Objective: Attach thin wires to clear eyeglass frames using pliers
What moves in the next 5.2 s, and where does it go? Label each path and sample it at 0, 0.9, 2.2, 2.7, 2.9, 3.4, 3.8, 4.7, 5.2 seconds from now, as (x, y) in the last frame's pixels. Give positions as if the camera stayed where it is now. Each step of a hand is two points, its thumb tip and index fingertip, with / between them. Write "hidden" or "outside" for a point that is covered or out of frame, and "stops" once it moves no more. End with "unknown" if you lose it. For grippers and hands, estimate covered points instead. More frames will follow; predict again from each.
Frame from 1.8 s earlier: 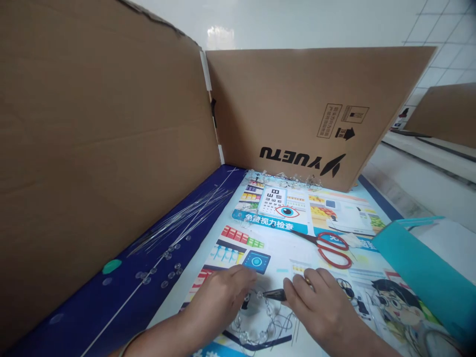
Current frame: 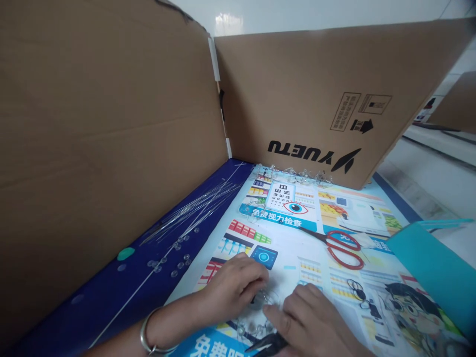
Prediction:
yellow-handled needle-nose pliers: (272, 343) (265, 341) (284, 297) (284, 298) (284, 298) (304, 273) (308, 272) stops
wire ring with clear beads: (255, 316) (251, 318) (252, 330) (253, 331) (253, 331) (260, 317) stops
left hand: (262, 280)/(264, 288) (257, 288)/(263, 293) (260, 302)/(263, 308) (251, 302)/(258, 311) (254, 304)/(260, 310) (258, 293)/(262, 293) (262, 295)/(265, 297) (250, 291)/(258, 291) (261, 292)/(263, 291)
right hand: (274, 350)/(270, 308) (268, 338)/(270, 321) (299, 294)/(292, 290) (300, 294)/(292, 292) (297, 296)/(291, 292) (306, 274)/(307, 271) (276, 302)/(271, 297) (279, 298)/(272, 294) (278, 299)/(269, 291)

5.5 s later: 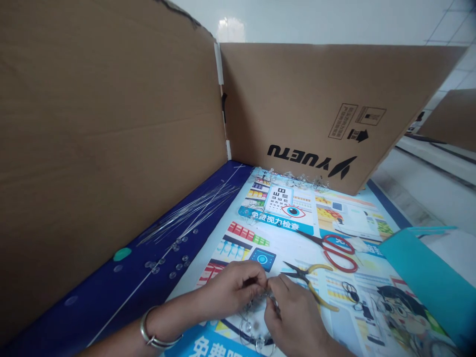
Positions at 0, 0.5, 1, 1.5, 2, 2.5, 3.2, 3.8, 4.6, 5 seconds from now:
left hand: (261, 286)/(263, 293) (257, 286)/(264, 290) (254, 283)/(263, 288) (257, 279)/(260, 289) (261, 282)/(264, 285) (266, 284)/(265, 289) (253, 292)/(259, 293) (256, 290)/(260, 293) (265, 285)/(259, 289) (263, 282)/(257, 286)
right hand: (276, 300)/(267, 292) (276, 303)/(268, 297) (275, 301)/(268, 297) (272, 298)/(269, 296) (272, 295)/(268, 296) (274, 295)/(268, 294) (273, 297)/(266, 296) (273, 297)/(266, 295) (271, 299)/(268, 299) (279, 304)/(273, 283)

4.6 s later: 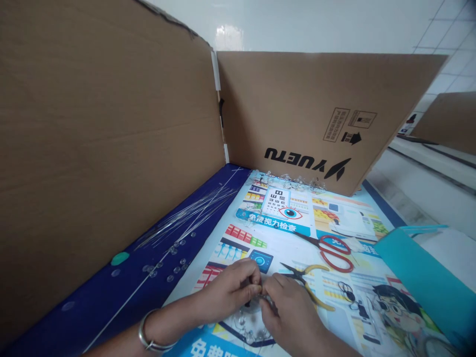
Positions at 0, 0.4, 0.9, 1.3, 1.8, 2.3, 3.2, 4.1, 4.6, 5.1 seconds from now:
yellow-handled needle-nose pliers: (302, 275) (302, 275) (300, 275) (300, 274) (291, 294) (288, 297) (284, 297) (286, 294) (292, 290) (290, 297)
right hand: (268, 300)/(265, 300) (276, 305)/(270, 284) (312, 287)/(300, 272) (309, 282)/(303, 278) (290, 302)/(291, 299) (287, 304)/(289, 300) (287, 305)/(288, 305) (291, 301)/(292, 300) (296, 298)/(297, 296) (292, 305)/(293, 300)

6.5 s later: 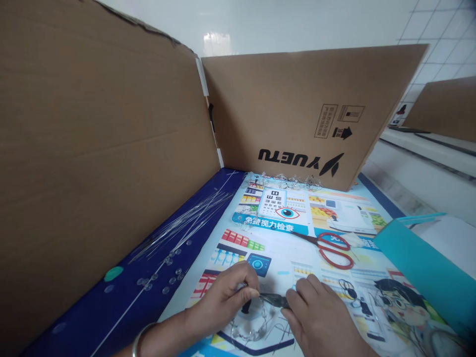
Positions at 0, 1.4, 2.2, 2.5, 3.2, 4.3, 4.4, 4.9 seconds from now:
yellow-handled needle-nose pliers: (283, 301) (283, 301) (295, 286) (306, 278) (297, 276) (307, 281) (306, 282) (305, 284)
wire ring with clear beads: (250, 317) (249, 317) (252, 311) (251, 301) (251, 299) (250, 293) stops
left hand: (259, 289)/(254, 298) (258, 287)/(252, 297) (257, 284)/(253, 292) (251, 272)/(250, 280) (249, 269)/(248, 275) (266, 330)/(266, 343) (263, 333)/(266, 342) (266, 335)/(267, 339)
right hand: (290, 307)/(291, 307) (289, 307)/(291, 308) (295, 291)/(299, 291) (306, 284)/(310, 281) (295, 310)/(293, 302) (324, 300)/(313, 276) (326, 301)/(313, 277) (327, 303)/(313, 284)

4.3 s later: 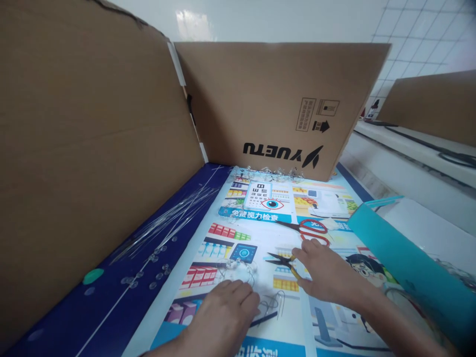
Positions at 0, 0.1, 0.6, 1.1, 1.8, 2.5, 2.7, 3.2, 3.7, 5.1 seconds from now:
yellow-handled needle-nose pliers: (289, 262) (288, 263) (287, 265) (285, 262) (280, 257) (284, 258) (285, 253) (290, 258) (290, 262) (280, 265)
thin bent wire piece: hidden hidden hidden hidden hidden (275, 302) (274, 305) (274, 276) (280, 275) (253, 258)
left hand: (252, 306)/(253, 316) (249, 309)/(252, 316) (253, 311)/(254, 314) (256, 323)/(258, 323) (258, 308)/(261, 315) (258, 308)/(262, 316) (264, 308)/(268, 313) (269, 281)/(266, 279) (281, 277)/(275, 276) (255, 242)/(249, 253)
right hand: (303, 276)/(295, 257) (305, 276)/(295, 258) (306, 278)/(295, 263) (297, 280)/(291, 266) (287, 279)/(287, 265) (290, 280)/(289, 265) (288, 275)/(288, 263) (286, 266)/(281, 269) (285, 270)/(289, 278) (296, 266)/(279, 257)

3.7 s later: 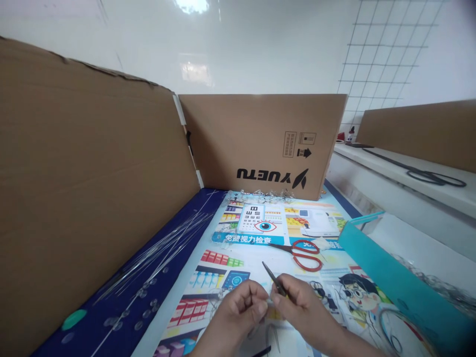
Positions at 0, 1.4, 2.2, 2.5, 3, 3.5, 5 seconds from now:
yellow-handled needle-nose pliers: (279, 286) (271, 290) (267, 293) (269, 293) (273, 295) (270, 292) (258, 300)
thin bent wire piece: (269, 301) (242, 284) (244, 286) (243, 286) (243, 287) (243, 281) (241, 293)
left hand: (269, 302)/(264, 303) (244, 267)/(239, 279) (244, 271)/(240, 281) (245, 267)/(239, 280) (248, 275)/(242, 283) (248, 273)/(248, 278) (249, 275)/(246, 285)
right hand: (274, 295)/(279, 304) (286, 291)/(269, 281) (282, 291)/(269, 280) (283, 292)/(270, 280) (279, 298)/(271, 291) (280, 292)/(272, 285) (275, 303)/(262, 286)

